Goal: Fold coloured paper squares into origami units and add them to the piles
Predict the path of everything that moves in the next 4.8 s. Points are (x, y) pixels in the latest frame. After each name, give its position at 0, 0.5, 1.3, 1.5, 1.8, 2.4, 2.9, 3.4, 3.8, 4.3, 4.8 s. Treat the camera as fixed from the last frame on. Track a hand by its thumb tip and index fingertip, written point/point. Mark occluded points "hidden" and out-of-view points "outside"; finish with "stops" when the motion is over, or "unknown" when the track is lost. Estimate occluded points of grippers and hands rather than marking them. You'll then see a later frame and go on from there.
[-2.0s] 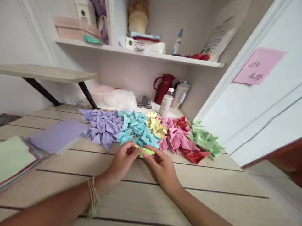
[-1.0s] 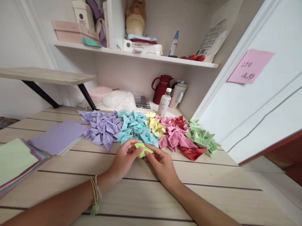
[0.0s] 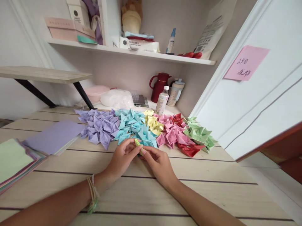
lime green origami unit: (139, 144) (145, 148) (143, 147) (144, 152) (143, 155) (143, 153) (142, 155) (142, 156) stops
left hand: (141, 147)/(141, 144) (142, 148)/(144, 145) (141, 147)/(142, 145) (143, 149)/(144, 150) (142, 149)/(143, 153) (141, 148)/(142, 151) (143, 149)/(144, 152) (143, 149)/(144, 155) stops
right hand: (144, 151)/(139, 147) (148, 149)/(145, 144) (146, 150)/(147, 145) (146, 150)/(144, 148) (146, 150)/(143, 150) (147, 149)/(145, 149) (146, 149)/(144, 151) (146, 150)/(144, 152) stops

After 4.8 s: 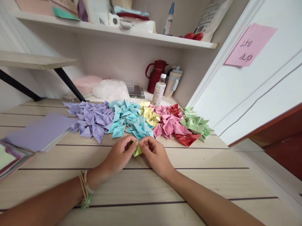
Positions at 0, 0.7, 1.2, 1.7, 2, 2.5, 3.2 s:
lime green origami unit: (138, 150) (138, 150) (138, 148) (136, 147) (134, 152) (140, 141) (137, 135)
left hand: (138, 143)/(139, 148) (139, 143)/(139, 149) (138, 142)/(141, 142) (135, 139)/(138, 142) (134, 137)/(133, 142) (138, 141)/(134, 139) (128, 131)/(131, 126)
right hand: (140, 143)/(139, 146) (141, 144)/(140, 147) (143, 143)/(140, 142) (139, 149)/(139, 149) (138, 147)/(136, 148) (139, 145)/(142, 139) (141, 142)/(142, 134)

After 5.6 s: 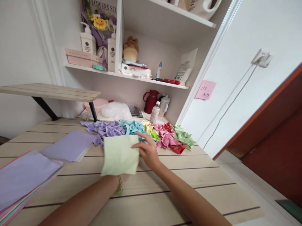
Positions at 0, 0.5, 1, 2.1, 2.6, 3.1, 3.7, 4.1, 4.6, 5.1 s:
lime green origami unit: (153, 135) (153, 135) (153, 135) (185, 136) stops
pale green paper square: (121, 155) (150, 157) (149, 158) (147, 149) (144, 147) (140, 150) (143, 147) (143, 149) (146, 148) (143, 146)
right hand: (139, 145)/(132, 148) (159, 143)/(153, 145) (160, 142)/(156, 140) (157, 148)/(155, 148) (161, 156)/(154, 149) (156, 166)/(147, 156) (152, 161)/(151, 159) (153, 162)/(149, 156) (152, 159)/(153, 152) (158, 153)/(153, 154)

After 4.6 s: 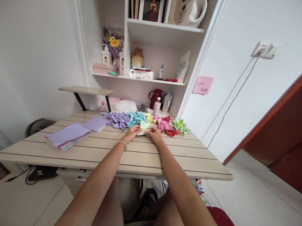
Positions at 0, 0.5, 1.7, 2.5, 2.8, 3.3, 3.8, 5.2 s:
pale green paper square: (144, 128) (142, 126) (142, 129) (143, 129) (143, 130) (143, 132) (143, 133) (137, 135)
left hand: (143, 131)/(142, 128) (140, 130)/(140, 130) (145, 137)/(144, 128) (144, 132)/(143, 127) (143, 132)/(144, 128) (142, 132)/(144, 126) (140, 132)/(143, 128) (136, 132)/(137, 131)
right hand: (145, 132)/(148, 130) (149, 127)/(147, 131) (143, 131)/(142, 128) (143, 130)/(142, 128) (143, 130)/(142, 127) (145, 133)/(143, 128) (147, 132)/(145, 129) (139, 135)/(137, 131)

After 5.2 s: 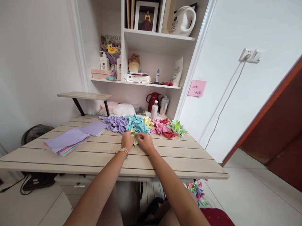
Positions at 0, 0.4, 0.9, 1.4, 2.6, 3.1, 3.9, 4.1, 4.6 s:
pale green paper square: (135, 138) (141, 136) (143, 135) (142, 137) (140, 133) (139, 132) (141, 134) stops
left hand: (135, 136)/(136, 134) (140, 135)/(141, 133) (141, 135)/(141, 132) (140, 134)/(139, 134) (140, 133)/(139, 137) (141, 134)/(140, 137) stops
right hand: (138, 138)/(136, 134) (144, 132)/(143, 131) (147, 131)/(145, 132) (145, 133)/(145, 133) (143, 133)/(142, 138) (141, 135)/(141, 136) (143, 133)/(142, 134) stops

